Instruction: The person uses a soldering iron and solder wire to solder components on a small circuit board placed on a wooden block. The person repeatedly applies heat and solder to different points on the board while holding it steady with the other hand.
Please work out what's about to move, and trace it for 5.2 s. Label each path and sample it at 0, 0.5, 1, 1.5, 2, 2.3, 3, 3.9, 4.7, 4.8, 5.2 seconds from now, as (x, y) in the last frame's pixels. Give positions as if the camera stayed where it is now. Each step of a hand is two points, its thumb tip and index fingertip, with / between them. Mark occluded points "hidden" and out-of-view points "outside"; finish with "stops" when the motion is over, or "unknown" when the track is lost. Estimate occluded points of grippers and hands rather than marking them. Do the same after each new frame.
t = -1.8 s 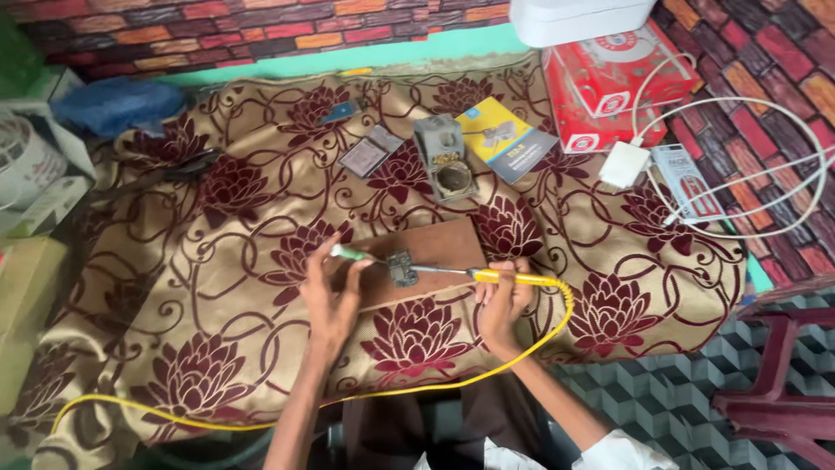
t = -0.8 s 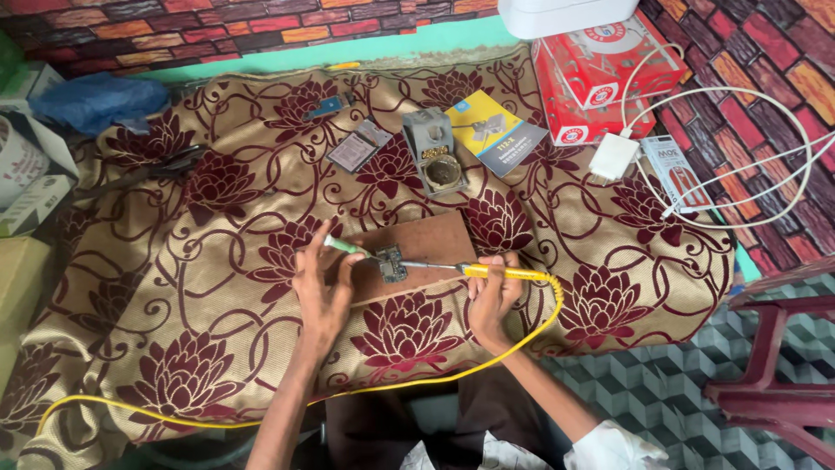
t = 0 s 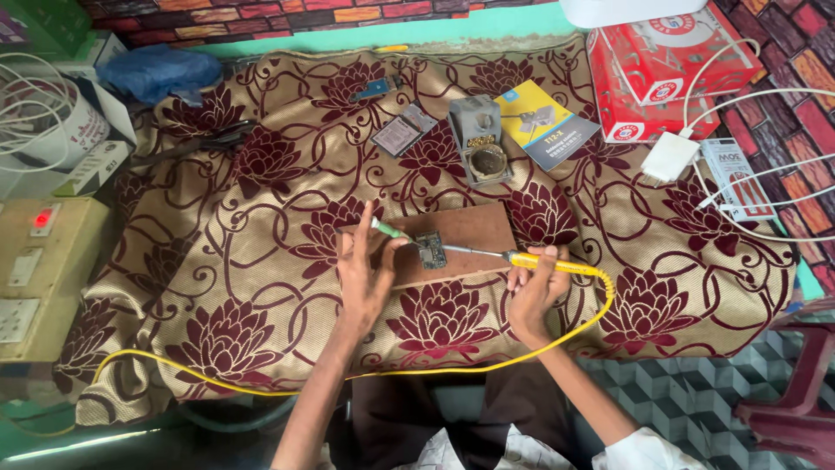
yellow soldering iron: (524, 260) (517, 262) (518, 267) (522, 257) (519, 258) (516, 259) (512, 256) (501, 277) (505, 273) stops
right hand: (550, 246)/(530, 253) (539, 246)/(523, 255) (543, 249)/(527, 258) (546, 248)/(528, 254) (539, 243)/(526, 252) (538, 248)/(525, 254) (530, 245)/(516, 250) (504, 272)/(504, 269) (516, 269)/(511, 272) (517, 270)/(511, 272) (525, 267)/(517, 267)

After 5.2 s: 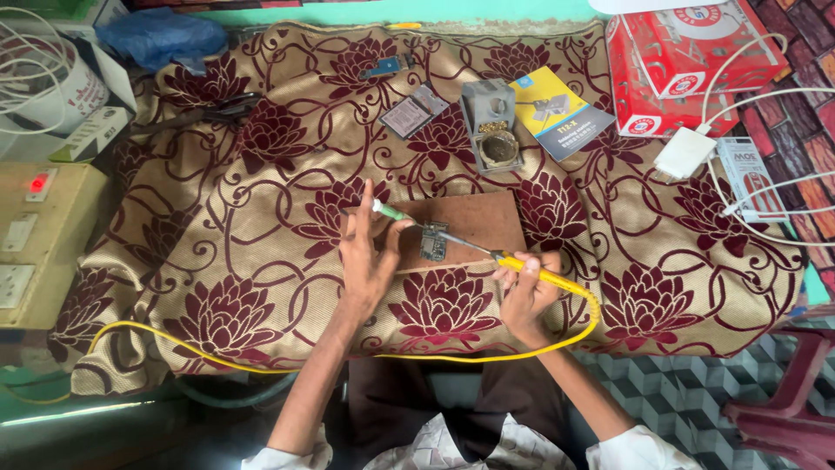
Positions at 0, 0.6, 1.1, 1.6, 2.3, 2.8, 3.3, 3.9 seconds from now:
yellow soldering iron: (514, 264) (512, 260) (515, 260) (495, 281) (513, 262) stops
left hand: (404, 221)/(367, 179) (406, 228)/(374, 187) (403, 229)/(370, 189) (405, 229)/(371, 187) (411, 222)/(377, 181) (410, 225)/(379, 182) (416, 219)/(381, 181) (414, 221)/(387, 180)
right hand: (529, 258)/(521, 258) (526, 258)/(518, 260) (533, 254)/(523, 257) (501, 281)/(507, 283) (525, 258)/(521, 258) stops

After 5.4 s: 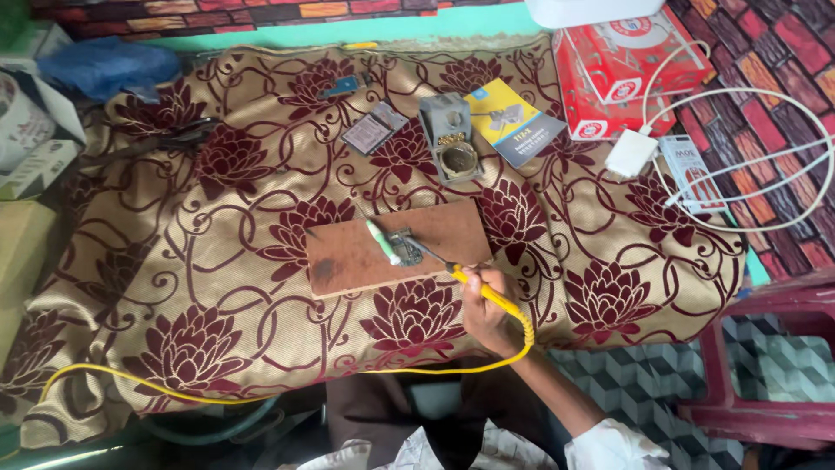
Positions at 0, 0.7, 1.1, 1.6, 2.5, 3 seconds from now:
small green-handled screwdriver: (380, 238) (380, 238) (380, 234) (379, 236) (383, 220) (365, 228)
left hand: outside outside/(463, 385) (389, 287)/(387, 248) (368, 293)/(389, 265) (381, 227)/(371, 179) (359, 239)/(343, 190)

